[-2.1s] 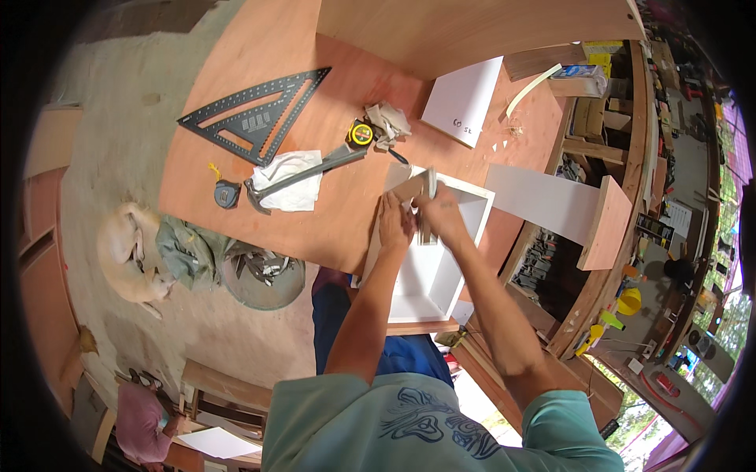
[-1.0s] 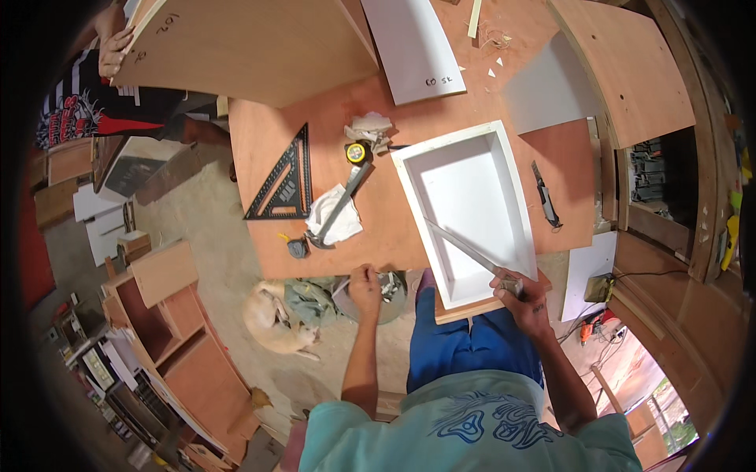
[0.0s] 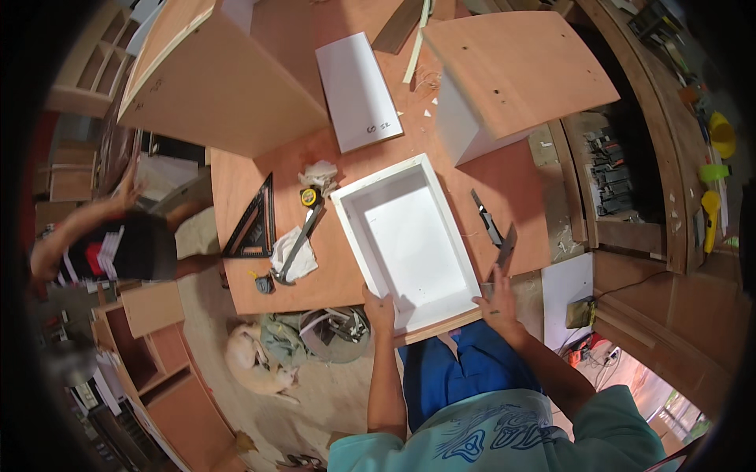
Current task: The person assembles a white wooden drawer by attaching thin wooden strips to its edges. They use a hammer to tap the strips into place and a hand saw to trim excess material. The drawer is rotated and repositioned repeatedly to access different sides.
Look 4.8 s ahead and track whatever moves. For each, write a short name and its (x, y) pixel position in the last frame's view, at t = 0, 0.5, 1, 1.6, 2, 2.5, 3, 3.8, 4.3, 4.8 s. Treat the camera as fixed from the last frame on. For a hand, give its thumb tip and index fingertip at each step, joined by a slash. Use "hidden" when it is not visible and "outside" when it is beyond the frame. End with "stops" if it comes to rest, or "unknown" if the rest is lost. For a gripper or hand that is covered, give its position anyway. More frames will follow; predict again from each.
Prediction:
white wooden drawer: (408, 250) (404, 263) (410, 275) (411, 275) (417, 275) (428, 271) (430, 269) (423, 278) (411, 279) (430, 275)
metal try square: (504, 253) (481, 271) (492, 287) (518, 373) (514, 402) (595, 416) (463, 301) (422, 230) (402, 261) (396, 242)
left hand: (388, 296)/(367, 284) (379, 310)/(371, 297) (359, 228)/(353, 231) (355, 217)/(342, 209) (362, 218)/(349, 209) (367, 216)/(358, 208) (371, 231)/(361, 230) (366, 245)/(356, 242) (358, 236)/(355, 238) (371, 247)/(360, 240)
right hand: (482, 299)/(498, 266) (465, 319)/(467, 284) (475, 328)/(487, 299) (507, 387)/(519, 361) (506, 413)/(524, 387) (553, 459)/(592, 433) (501, 328)/(504, 297) (427, 241)/(428, 230) (413, 281)/(411, 267) (398, 260)/(404, 251)

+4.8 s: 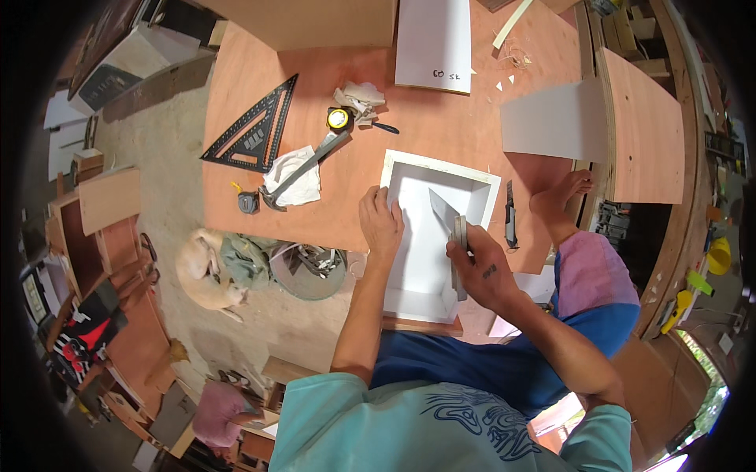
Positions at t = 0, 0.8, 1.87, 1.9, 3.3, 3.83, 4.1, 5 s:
metal try square: (450, 224) (482, 201) (458, 175) (457, 174) (452, 166) (452, 164) (449, 162) (438, 161)
left hand: (394, 200)/(385, 188) (434, 211)/(425, 183) (473, 198)/(442, 176) (483, 199)/(449, 183) (495, 163)/(474, 174) (491, 160)/(472, 165) (483, 162)/(474, 164) (479, 154)/(472, 162)
right hand: (451, 247)/(453, 235) (495, 219)/(495, 205) (477, 176)/(484, 168) (475, 176)/(482, 168) (461, 167)/(474, 159) (464, 168)/(473, 159) (458, 167)/(467, 157) (448, 167)/(457, 156)

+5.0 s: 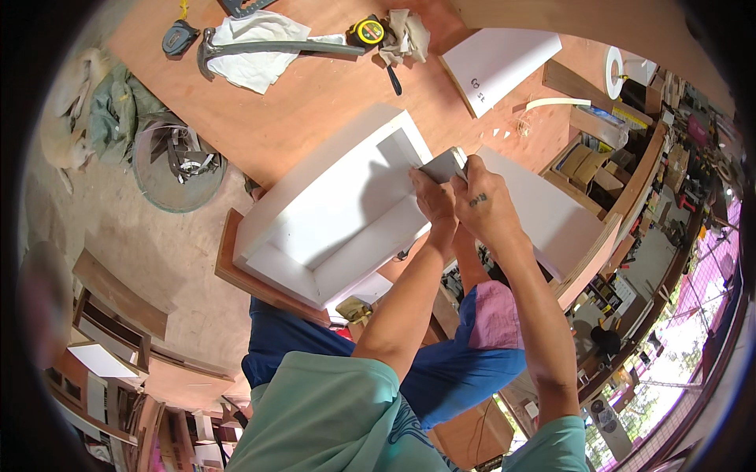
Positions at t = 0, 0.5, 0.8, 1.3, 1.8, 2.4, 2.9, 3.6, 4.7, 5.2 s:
metal try square: (444, 165) (430, 151) (420, 146) (426, 140) (415, 132) (413, 118) (441, 173) (443, 253) (470, 238) (457, 281)
left hand: (444, 170)/(426, 168) (444, 163)/(431, 172) (457, 164)/(431, 171) (446, 153)/(429, 160) (444, 141)/(422, 151) (438, 135)/(421, 145) (419, 181)/(396, 158) (374, 122)/(368, 123) (406, 161)/(377, 125) (375, 218)/(401, 206)
right hand: (452, 180)/(465, 177) (437, 161)/(445, 154) (431, 153)/(435, 146) (435, 151)/(443, 146) (430, 135)/(436, 132) (427, 127)/(436, 123) (450, 192)/(460, 188) (450, 277)/(454, 263) (476, 262)/(479, 257) (471, 288)/(465, 279)

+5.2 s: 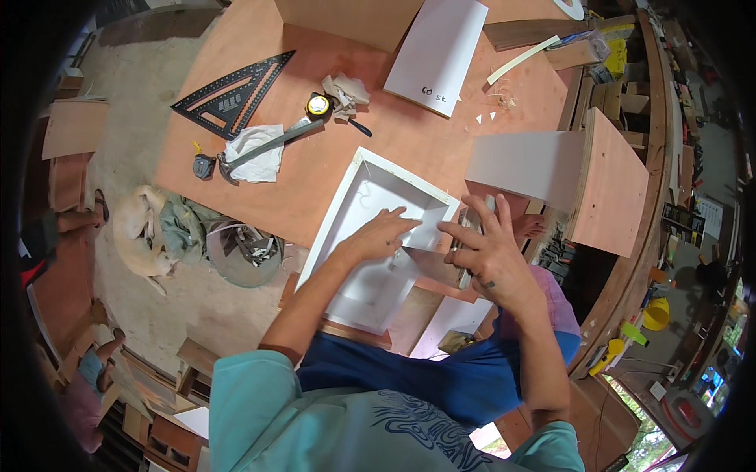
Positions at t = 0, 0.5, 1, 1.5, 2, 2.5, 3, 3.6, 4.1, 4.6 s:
metal try square: (449, 262) (462, 221) (427, 174) (428, 185) (441, 190) (430, 188) (434, 188) (442, 195) (467, 208) (470, 210)
left hand: (395, 240)/(416, 223) (389, 213)/(389, 212) (377, 173)/(390, 158) (378, 166)/(383, 160) (378, 166)/(380, 163) (388, 168)/(389, 166) (389, 170)/(390, 169) (388, 170)/(387, 168) (406, 182)/(406, 180) (413, 180)/(417, 176)
right hand: (468, 264)/(456, 258) (483, 252)/(481, 193) (454, 193)/(432, 180) (441, 195)/(428, 183) (450, 206)/(438, 188) (433, 198)/(418, 182) (418, 193)/(425, 189) (434, 196)/(439, 196) (462, 209)/(465, 208) (460, 212)/(463, 210)

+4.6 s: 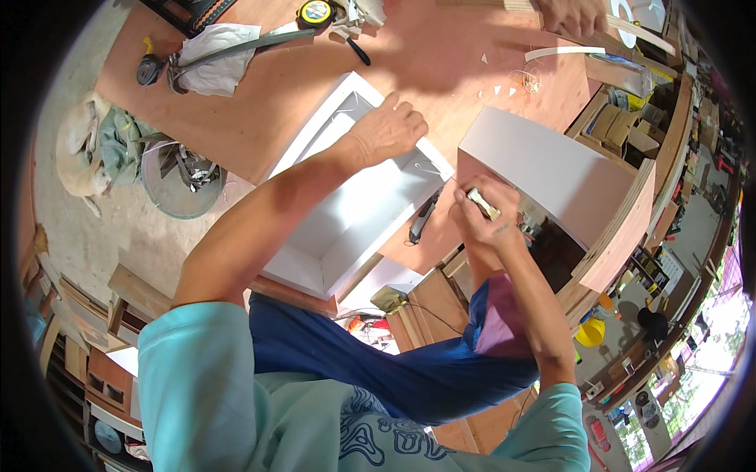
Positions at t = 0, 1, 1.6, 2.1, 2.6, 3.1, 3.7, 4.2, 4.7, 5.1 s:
white wooden drawer: (352, 195) (342, 200) (342, 200) (342, 200) (342, 200) (338, 202) (339, 201) stops
metal try square: (472, 197) (503, 243) (537, 283) (536, 278) (523, 265) (527, 264) (483, 94) (444, 70) stops
black utility knife: (422, 218) (422, 218) (422, 218) (422, 218) (422, 218) (422, 218) (422, 218) (422, 218) (444, 201) (412, 143)
left hand: (407, 134)/(414, 130) (408, 158)/(415, 142) (432, 181)/(426, 178) (242, 177)/(239, 172) (293, 116)/(279, 96) (344, 100)/(335, 71) (339, 102)/(329, 98) (329, 105)/(321, 99) (342, 114)/(335, 108) (354, 116)/(347, 118)
right hand: (460, 195)/(465, 195) (485, 241)/(490, 236) (514, 284)/(521, 285) (507, 268)/(518, 268) (490, 264)/(504, 258) (492, 263)/(508, 253) (444, 127)/(453, 105) (451, 191)/(464, 185) (431, 221)/(448, 214) (440, 171)/(443, 152)

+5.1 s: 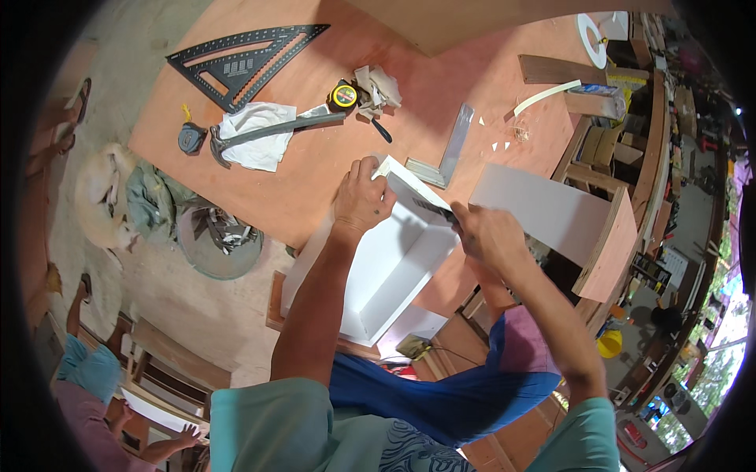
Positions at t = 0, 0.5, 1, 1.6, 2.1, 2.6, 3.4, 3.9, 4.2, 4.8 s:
white wooden drawer: (378, 257) (374, 256) (373, 258) (374, 260) (374, 260) (379, 261) (395, 268) (395, 268) (395, 268) (414, 265)
black utility knife: (439, 211) (333, 203) (313, 205) (326, 205) (345, 174) (455, 287) (510, 311) (520, 314) (480, 317) (476, 297)
left hand: (385, 190)/(379, 191) (392, 193)/(386, 192) (392, 193)/(387, 195) (393, 191)/(390, 186) (390, 188)/(391, 178) (387, 190)/(380, 191) (381, 198)/(376, 198) (232, 249)/(227, 247) (238, 235)/(227, 228) (434, 214)/(442, 200)
right hand: (461, 229)/(461, 213) (436, 184)/(429, 182) (434, 181)/(429, 181) (412, 169)/(412, 167) (393, 169)/(392, 157) (459, 275)/(466, 260) (441, 298)/(443, 289) (444, 304)/(446, 297) (425, 322)/(424, 303) (442, 333)/(457, 302)

